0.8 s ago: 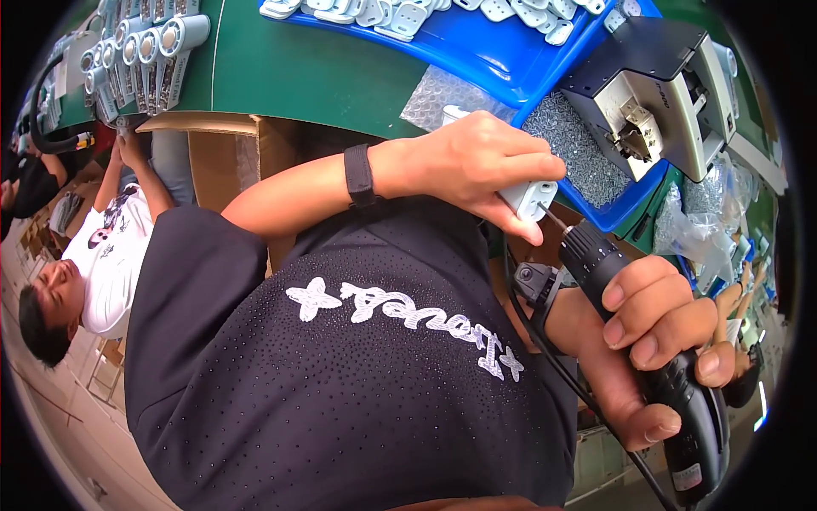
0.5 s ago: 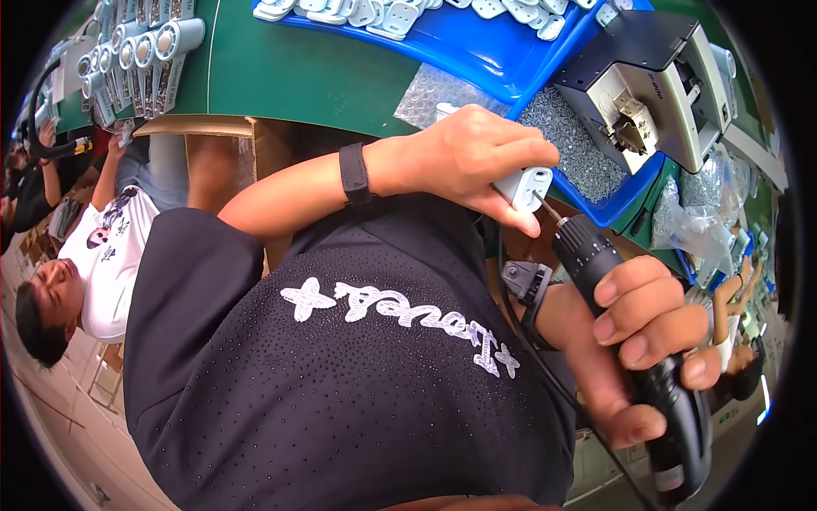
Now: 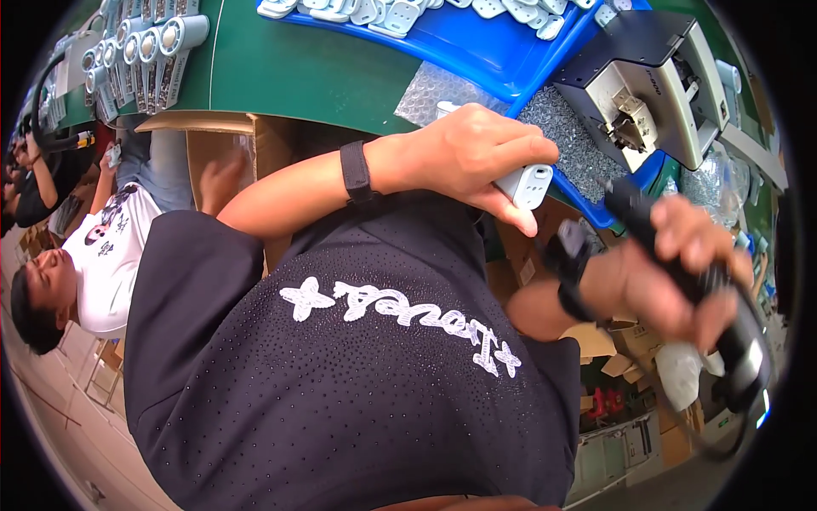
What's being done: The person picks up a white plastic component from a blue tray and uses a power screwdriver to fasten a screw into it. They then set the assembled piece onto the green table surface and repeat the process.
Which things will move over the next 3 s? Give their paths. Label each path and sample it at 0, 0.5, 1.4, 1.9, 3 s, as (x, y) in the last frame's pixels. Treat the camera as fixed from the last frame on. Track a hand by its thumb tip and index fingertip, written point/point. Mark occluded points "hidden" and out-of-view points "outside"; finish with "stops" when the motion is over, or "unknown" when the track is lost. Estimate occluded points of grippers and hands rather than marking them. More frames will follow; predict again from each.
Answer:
black power screwdriver: (696, 284) (630, 348) outside outside (607, 202)
pale blue handheld fan body: (517, 179) (516, 181) outside outside hidden
pale blue handheld fan body: (175, 60) (175, 60) (175, 60) (194, 49) (512, 155)
right hand: (723, 341)/(737, 262) (630, 457)/(698, 371) (422, 14)/outside (443, 18)/outside (532, 204)/(580, 126)

